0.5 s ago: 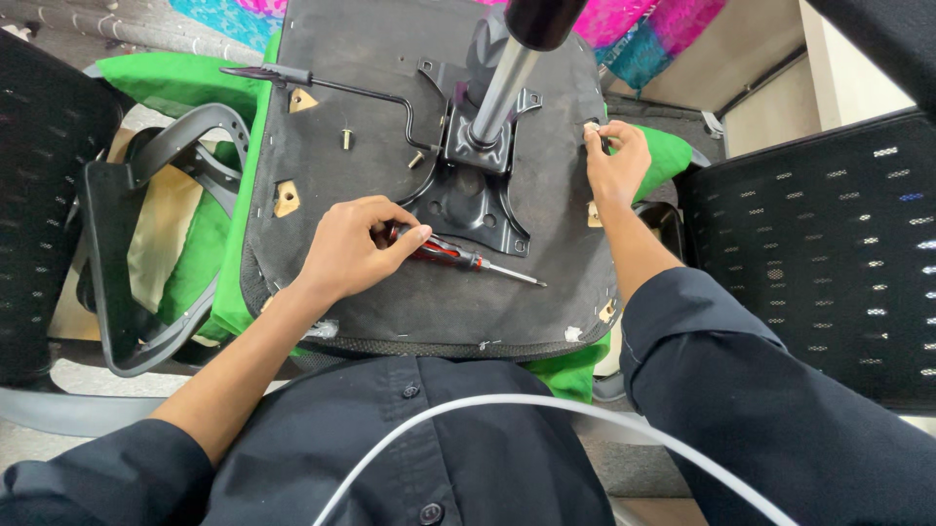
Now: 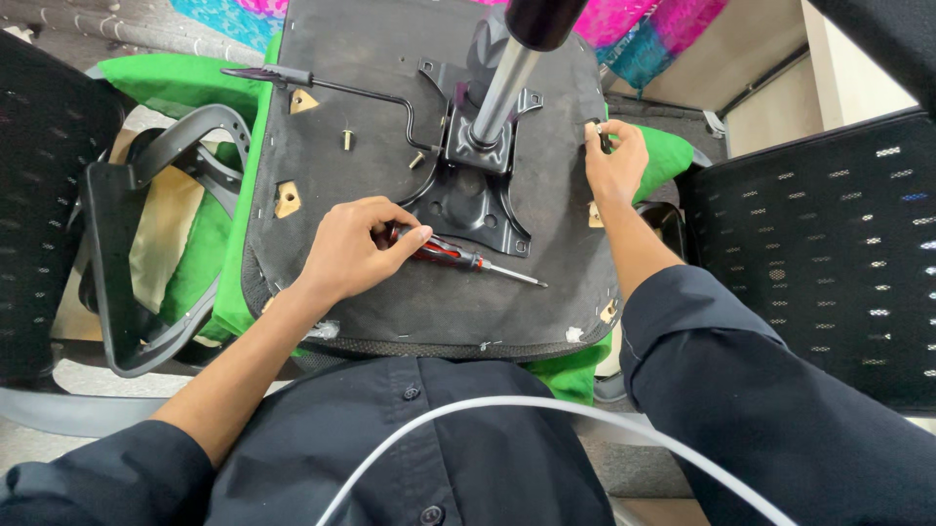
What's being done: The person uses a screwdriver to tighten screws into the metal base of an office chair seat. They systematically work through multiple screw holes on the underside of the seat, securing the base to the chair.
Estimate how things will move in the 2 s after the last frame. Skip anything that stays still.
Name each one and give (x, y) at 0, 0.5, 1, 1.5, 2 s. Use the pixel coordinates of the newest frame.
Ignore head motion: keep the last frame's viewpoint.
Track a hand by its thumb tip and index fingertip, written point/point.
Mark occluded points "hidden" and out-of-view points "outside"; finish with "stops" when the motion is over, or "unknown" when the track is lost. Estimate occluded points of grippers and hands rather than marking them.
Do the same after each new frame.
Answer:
small metal screw: (592, 129) (584, 134) (385, 175) stops
right hand: (590, 130)/(600, 130) (567, 137)/(586, 123) (409, 156)/(415, 134) (491, 219)/(493, 211) (468, 240)/(470, 232)

